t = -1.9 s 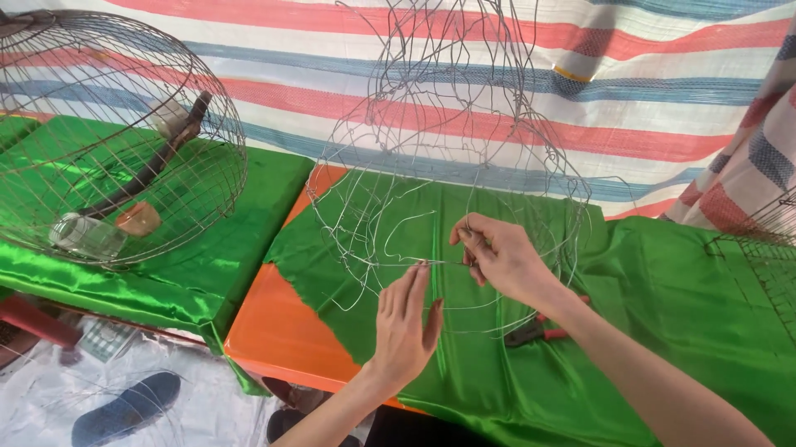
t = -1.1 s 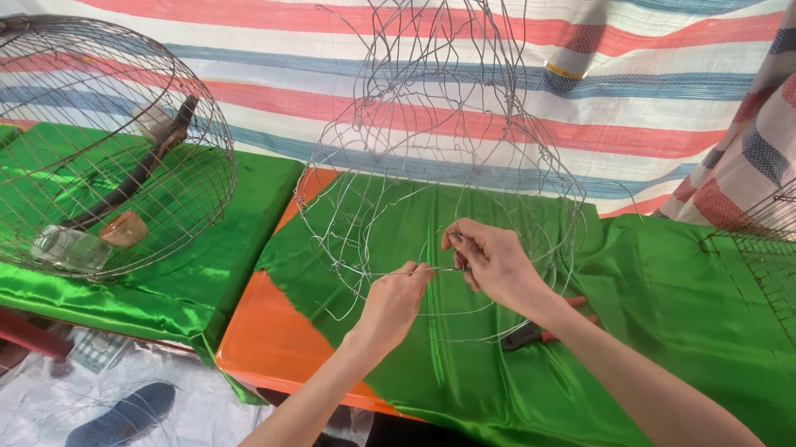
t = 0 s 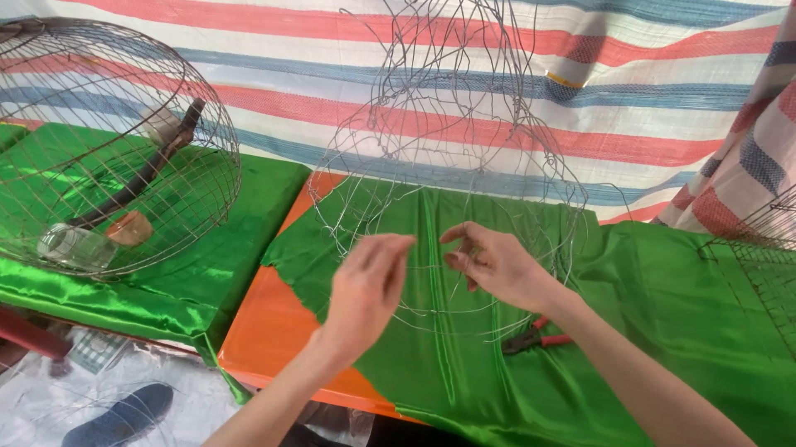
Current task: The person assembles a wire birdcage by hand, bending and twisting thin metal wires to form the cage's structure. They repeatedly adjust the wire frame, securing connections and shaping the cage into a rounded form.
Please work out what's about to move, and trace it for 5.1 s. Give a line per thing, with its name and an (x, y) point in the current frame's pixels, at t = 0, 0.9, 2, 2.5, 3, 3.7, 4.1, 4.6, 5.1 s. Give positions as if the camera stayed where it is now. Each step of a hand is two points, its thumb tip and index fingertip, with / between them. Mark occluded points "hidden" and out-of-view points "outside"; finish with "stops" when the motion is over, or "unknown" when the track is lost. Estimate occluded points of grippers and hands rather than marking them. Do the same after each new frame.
unfinished silver wire birdcage frame: (448, 181) (451, 171) (444, 173) (443, 173) (450, 173) (454, 174) (449, 178) (454, 168) (458, 169)
left hand: (402, 257)/(414, 243) (397, 277)/(437, 260) (370, 280)/(425, 268) (388, 286)/(417, 256) (346, 200)/(328, 160) (333, 209)/(318, 168) (337, 179)/(322, 163) (320, 200)/(294, 157) (469, 300)/(519, 253)
right hand: (452, 258)/(444, 243) (493, 273)/(460, 267) (518, 277)/(483, 271) (590, 281)/(563, 250) (542, 268)/(534, 258) (487, 277)/(470, 259) (489, 277)/(452, 265) (508, 278)/(488, 249) (578, 258)/(584, 225)

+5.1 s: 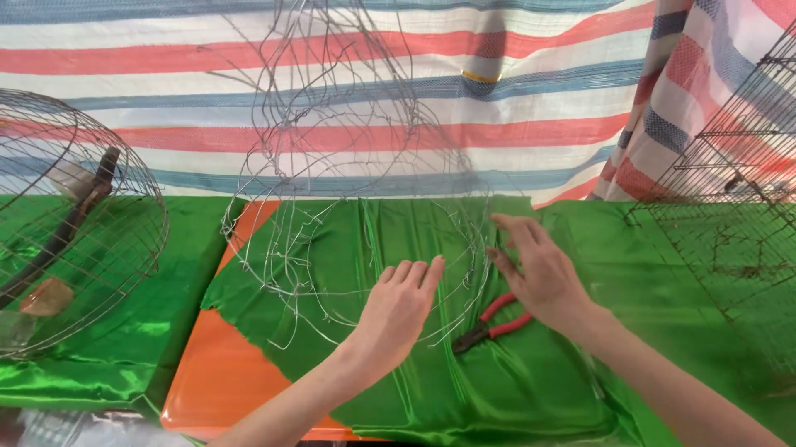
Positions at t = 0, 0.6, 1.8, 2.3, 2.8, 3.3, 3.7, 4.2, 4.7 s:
unfinished silver wire birdcage frame: (354, 189) (358, 180) (350, 190) (345, 207) (342, 211) (353, 203) (340, 203) (349, 185) (355, 179)
left hand: (401, 313)/(438, 257) (454, 277)/(472, 240) (298, 280)/(293, 255) (294, 258)/(241, 212) (296, 436)/(333, 405) unknown
right hand: (492, 253)/(493, 220) (475, 218)/(488, 202) (476, 229)/(483, 210) (467, 217)/(485, 203) (483, 222)/(491, 206) (475, 222)/(489, 206) (491, 216)/(503, 191) (483, 188)/(483, 179) (478, 206)/(478, 188)

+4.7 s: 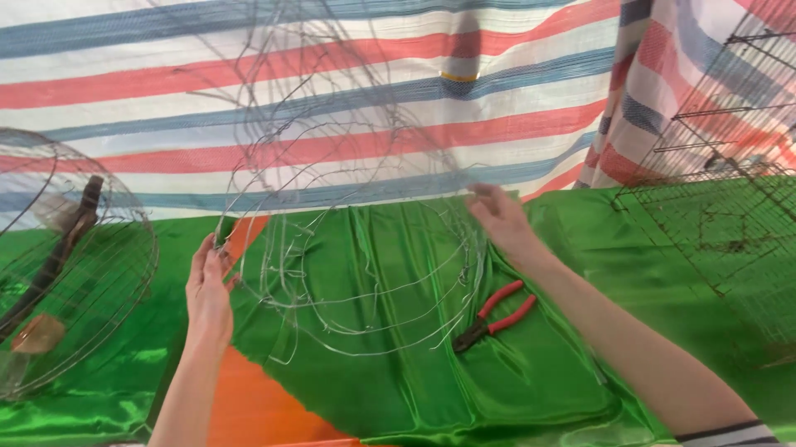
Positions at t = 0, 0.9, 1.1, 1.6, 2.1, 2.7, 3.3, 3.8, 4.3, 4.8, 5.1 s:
unfinished silver wire birdcage frame: (346, 189) (358, 192) (357, 189) (352, 191) (338, 191) (320, 174) (319, 182) (334, 183) stops
left hand: (210, 255)/(212, 238) (214, 256)/(222, 235) (214, 256)/(223, 237) (214, 258)/(225, 243) (310, 218)/(262, 139) (298, 219)/(238, 137) (262, 240)/(255, 242) (261, 288)/(260, 294) (288, 305)/(303, 291) (298, 296)/(311, 288) (297, 296)/(312, 289)
right hand: (470, 205)/(468, 187) (477, 201)/(476, 179) (476, 204)/(479, 174) (476, 206)/(471, 178) (471, 203)/(465, 173) (463, 229)/(489, 188) (312, 197)/(274, 162) (355, 192)/(292, 169) (318, 192)/(290, 160) (321, 193)/(295, 156) (352, 178)/(295, 161)

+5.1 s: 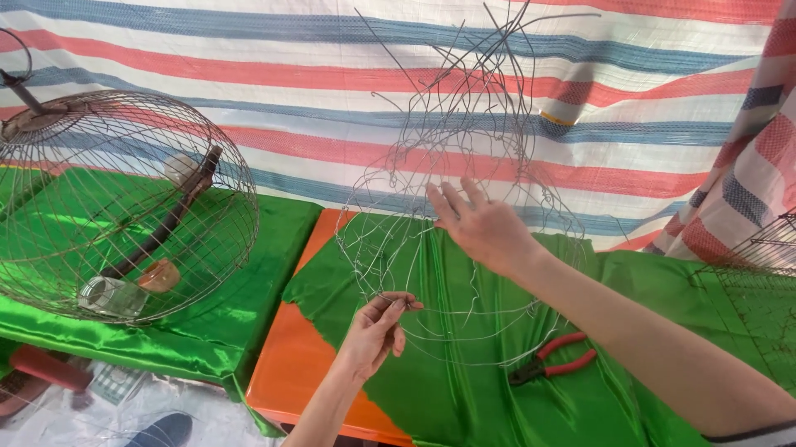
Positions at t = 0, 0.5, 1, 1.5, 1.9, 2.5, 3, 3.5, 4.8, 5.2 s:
left hand: (400, 303)/(411, 300) (401, 301)/(410, 295) (400, 304)/(410, 297) (402, 304)/(410, 299) (400, 301)/(409, 297) (402, 298)/(412, 292) (387, 297)/(407, 285) (378, 305)/(397, 292) (461, 323)/(459, 310) (449, 348)/(449, 338)
right hand: (474, 214)/(430, 190) (446, 225)/(434, 189) (452, 224)/(440, 196) (448, 223)/(440, 200) (444, 216)/(439, 197) (449, 216)/(438, 189) (530, 236)/(515, 226) (548, 229)/(536, 218) (470, 309)/(465, 307) (465, 315)/(471, 320)

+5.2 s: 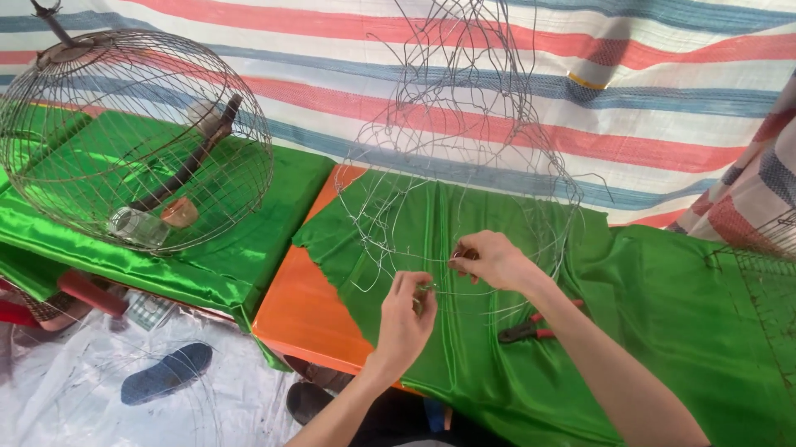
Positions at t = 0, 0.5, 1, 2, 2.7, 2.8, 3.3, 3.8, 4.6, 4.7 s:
left hand: (431, 292)/(431, 282) (438, 275)/(444, 269) (441, 277)/(446, 275) (448, 273)/(453, 265) (377, 276)/(402, 267) (364, 276)/(390, 268) (344, 286)/(363, 287) (408, 287)/(413, 265) (426, 277)/(423, 258) (426, 279)/(420, 262)
right hand: (450, 263)/(457, 269) (449, 257)/(448, 257) (455, 257)/(449, 255) (449, 259)/(449, 257) (451, 258)/(452, 258) (452, 256)/(453, 256) (451, 241)/(453, 240) (450, 231)/(452, 231) stops

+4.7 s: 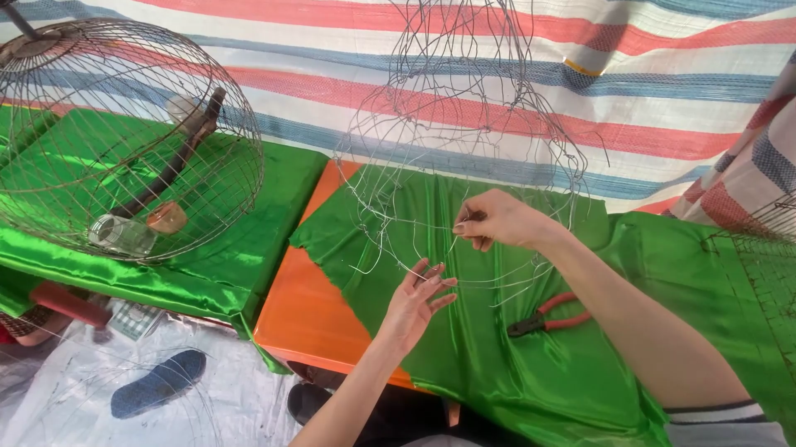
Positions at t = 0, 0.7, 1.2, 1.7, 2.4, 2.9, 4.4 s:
left hand: (439, 280)/(428, 261) (448, 262)/(452, 261) (445, 276)/(451, 279) (451, 280)/(451, 287) (447, 269)/(443, 280) (451, 269)/(447, 279) (462, 271)/(463, 275)
right hand: (458, 232)/(459, 232) (457, 236)/(457, 234) (454, 248)/(452, 248) (454, 218)/(448, 231) (449, 215)/(439, 227) (452, 216)/(441, 222) (459, 256)/(459, 257)

